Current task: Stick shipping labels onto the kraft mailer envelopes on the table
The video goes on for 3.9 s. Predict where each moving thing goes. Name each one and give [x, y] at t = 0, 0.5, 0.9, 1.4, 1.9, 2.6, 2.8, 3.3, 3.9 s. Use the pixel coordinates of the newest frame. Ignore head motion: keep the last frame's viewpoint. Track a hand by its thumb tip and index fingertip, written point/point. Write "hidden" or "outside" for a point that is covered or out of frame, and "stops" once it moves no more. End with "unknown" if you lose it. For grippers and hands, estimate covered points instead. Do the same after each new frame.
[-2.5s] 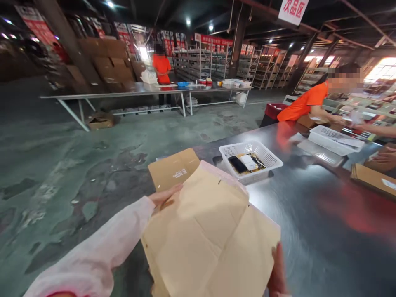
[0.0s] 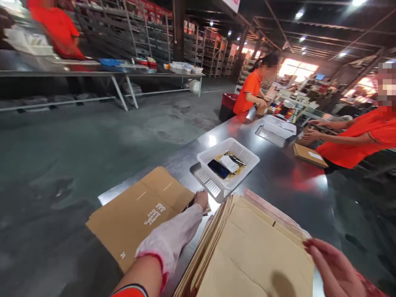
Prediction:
stack of kraft mailer envelopes: [251, 256] outside stops
strip of white shipping labels: [207, 208] [241, 232] outside hidden hidden hidden hidden hidden hidden
kraft mailer envelope: [260, 252] outside stops
left hand: [211, 195]/[208, 193] [235, 205]/[234, 211] [244, 170]/[240, 170] unknown
right hand: [300, 243]/[296, 236] [240, 226]/[242, 206] outside unknown

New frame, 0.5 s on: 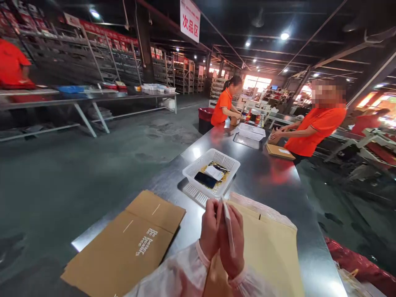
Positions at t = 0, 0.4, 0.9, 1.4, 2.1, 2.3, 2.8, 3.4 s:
strip of white shipping labels: [228, 227] outside outside hidden hidden hidden hidden hidden
left hand: [220, 205]/[221, 211] [225, 175]/[222, 175] outside unknown
right hand: [226, 221]/[226, 205] outside/[321, 290] outside unknown

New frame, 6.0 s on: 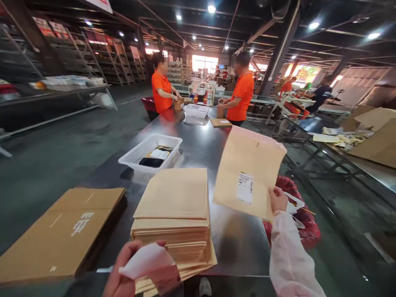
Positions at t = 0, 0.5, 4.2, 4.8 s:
strip of white shipping labels: [152, 266] [164, 252] [148, 295] [148, 280]
kraft mailer envelope: [249, 172] [231, 203] hidden hidden
left hand: [141, 256]/[144, 248] [164, 224]/[157, 224] [155, 262]/[157, 261] [154, 256]/[160, 246]
right hand: [270, 185]/[267, 188] [189, 235]/[187, 228] [164, 266]/[146, 263] [159, 252]/[159, 255]

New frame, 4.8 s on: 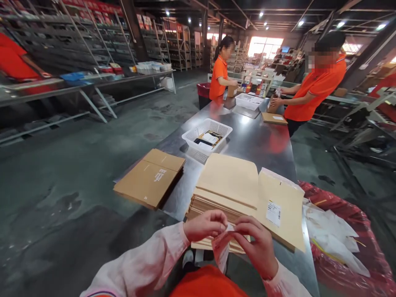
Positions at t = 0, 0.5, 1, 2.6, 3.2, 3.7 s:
strip of white shipping labels: [222, 246] [223, 215] [213, 230] [235, 224] [236, 225] [232, 217]
kraft mailer envelope: [229, 179] [229, 179] [229, 179] [287, 215] [286, 210] [286, 210]
left hand: [226, 230]/[227, 223] [219, 212]/[221, 218] [204, 215]/[207, 212] [237, 205]/[229, 202] [238, 212]/[234, 211] [242, 214]/[238, 209]
right hand: [232, 229]/[232, 231] [236, 185]/[239, 187] [224, 175]/[225, 165] [288, 205]/[290, 200] [239, 210]/[240, 202] [235, 193]/[236, 195]

